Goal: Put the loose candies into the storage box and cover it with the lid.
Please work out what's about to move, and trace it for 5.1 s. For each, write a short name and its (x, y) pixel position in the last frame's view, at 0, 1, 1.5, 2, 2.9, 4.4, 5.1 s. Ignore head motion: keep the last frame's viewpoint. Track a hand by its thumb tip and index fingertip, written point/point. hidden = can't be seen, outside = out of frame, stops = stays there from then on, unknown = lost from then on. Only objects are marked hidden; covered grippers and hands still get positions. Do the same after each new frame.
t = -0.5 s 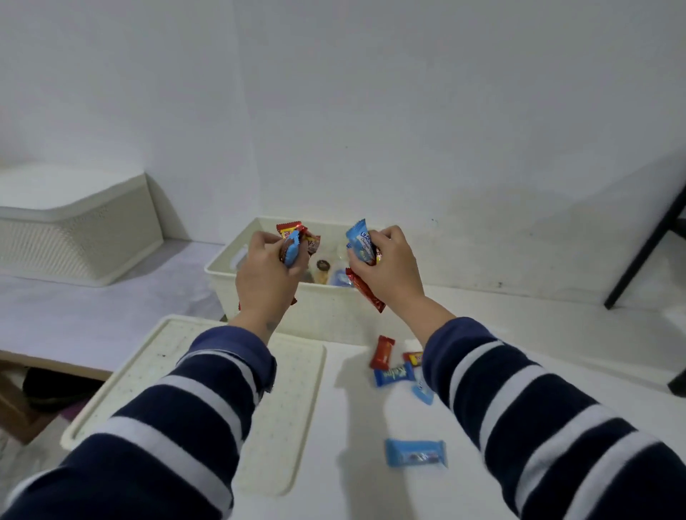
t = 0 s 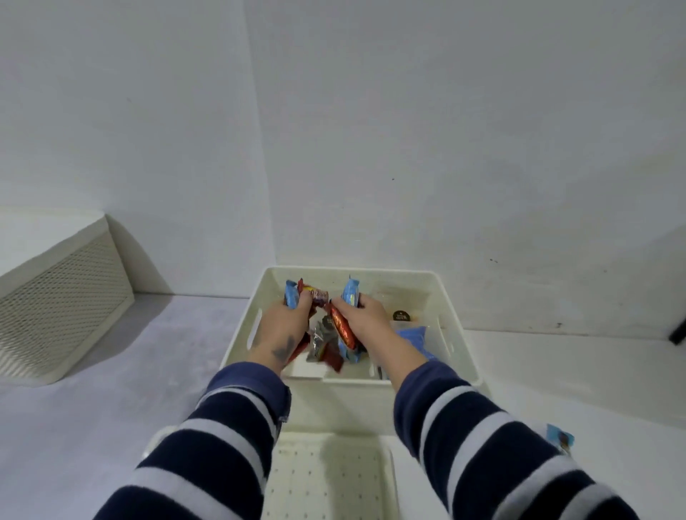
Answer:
handful of assorted wrapped candies: (305, 297) hidden hidden hidden (315, 349) stops
bunch of red, yellow and blue candies: (493, 465) (493, 465) (493, 465) (493, 465) (504, 463) outside outside
bunch of blue wrapped candies: (532, 475) (532, 475) (532, 475) (532, 475) (555, 505) outside outside
left hand: (309, 291)/(311, 316) (460, 345)/(445, 326) outside/(580, 508) outside (524, 480)/(508, 447) outside outside
right hand: (333, 297)/(336, 302) (475, 364)/(468, 342) outside outside (565, 494)/(542, 471) outside outside

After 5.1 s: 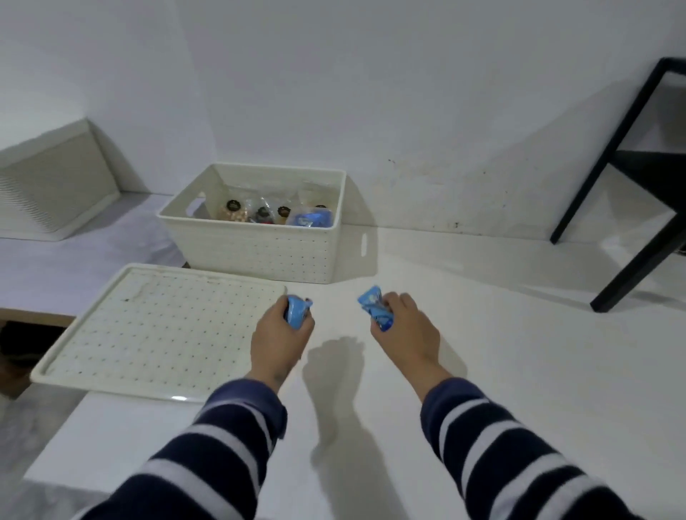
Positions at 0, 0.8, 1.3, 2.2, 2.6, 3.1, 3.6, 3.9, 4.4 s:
bunch of red, yellow and blue candies: (296, 311) (190, 156) (221, 215) hidden hidden hidden hidden hidden hidden
bunch of blue wrapped candies: (376, 308) (234, 161) (237, 219) hidden hidden hidden hidden hidden hidden
cream perforated box lid: (171, 330) (171, 330) (171, 330) (180, 334) (184, 336) (165, 255) (237, 189) (259, 198) (257, 197)
left hand: (308, 314)/(307, 313) (209, 158)/(209, 164) (221, 192)/(223, 190) (118, 328)/(112, 301) (121, 337)/(114, 300) (110, 263)/(88, 228) (193, 186)/(175, 163) (220, 189)/(210, 181) (220, 191)/(217, 179)
right hand: (375, 317)/(382, 306) (225, 166)/(236, 164) (232, 202)/(244, 203) (221, 335)/(254, 313) (224, 341)/(263, 316) (206, 270)/(253, 233) (270, 188)/(307, 165) (292, 193)/(320, 185) (289, 194)/(309, 184)

